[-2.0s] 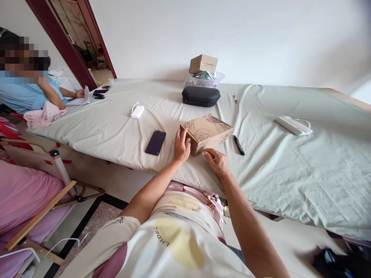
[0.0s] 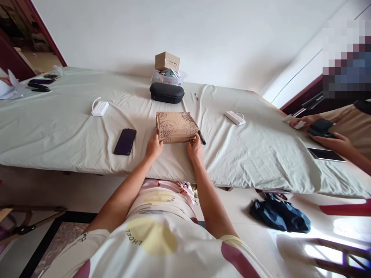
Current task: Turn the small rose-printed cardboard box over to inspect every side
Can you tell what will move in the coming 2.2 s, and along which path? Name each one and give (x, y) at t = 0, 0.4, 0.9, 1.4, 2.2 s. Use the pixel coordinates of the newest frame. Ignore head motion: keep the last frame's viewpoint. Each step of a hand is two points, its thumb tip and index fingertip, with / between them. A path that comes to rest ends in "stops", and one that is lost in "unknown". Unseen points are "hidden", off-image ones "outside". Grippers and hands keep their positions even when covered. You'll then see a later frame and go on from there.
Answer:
left hand: (160, 142)/(158, 131) (160, 135)/(156, 127) (170, 126)/(172, 121) (175, 134)/(176, 125) (167, 142)/(167, 136)

